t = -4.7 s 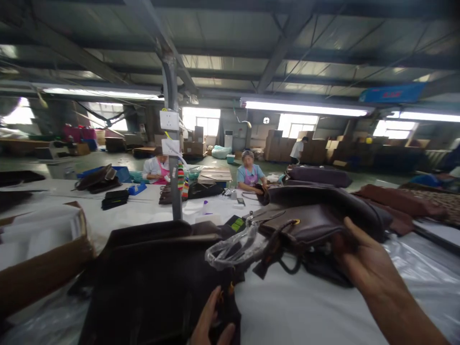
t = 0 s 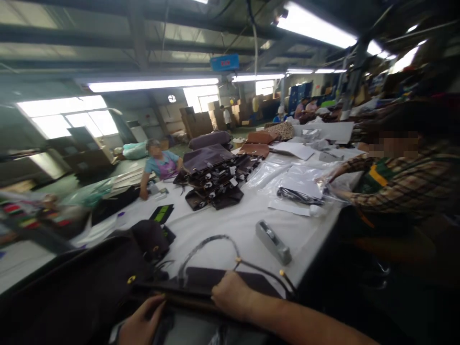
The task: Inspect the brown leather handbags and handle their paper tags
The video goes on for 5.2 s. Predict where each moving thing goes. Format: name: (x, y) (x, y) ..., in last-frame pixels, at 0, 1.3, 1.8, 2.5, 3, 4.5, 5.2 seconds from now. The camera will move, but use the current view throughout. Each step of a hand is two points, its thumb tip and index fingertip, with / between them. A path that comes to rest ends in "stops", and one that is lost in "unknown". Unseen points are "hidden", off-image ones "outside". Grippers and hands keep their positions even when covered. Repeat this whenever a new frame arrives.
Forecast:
brown leather handbag: (208, 302) outside outside outside outside outside outside
right hand: (218, 302)/(222, 305) (212, 293)/(209, 295) (210, 297)/(210, 298) (199, 316)/(201, 318) (198, 313)/(198, 314) (189, 343)/(207, 312) (171, 291)/(162, 278)

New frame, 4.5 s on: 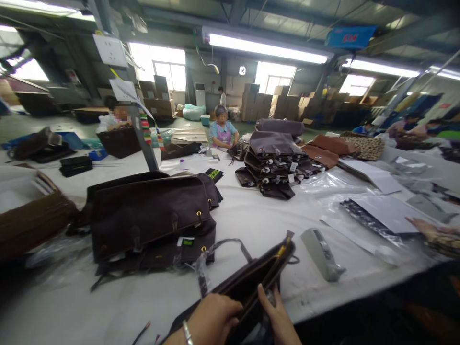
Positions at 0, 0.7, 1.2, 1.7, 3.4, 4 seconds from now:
brown leather handbag: (237, 295) (239, 264) (220, 287) (200, 310) (208, 316) (211, 319)
left hand: (232, 322)/(243, 320) (218, 262)/(234, 234) unknown
right hand: (263, 285)/(267, 271) (266, 242)/(255, 227) (218, 253)/(204, 256) (225, 336)/(219, 311) (255, 340)/(241, 333) (254, 339)/(241, 334)

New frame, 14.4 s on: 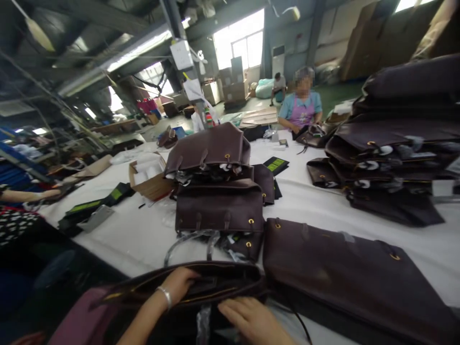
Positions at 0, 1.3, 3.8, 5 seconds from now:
brown leather handbag: (183, 305) (153, 264) hidden (118, 218)
left hand: (192, 283)/(202, 278) (126, 267)/(139, 258) (107, 199)/(112, 200) (117, 196)/(124, 196)

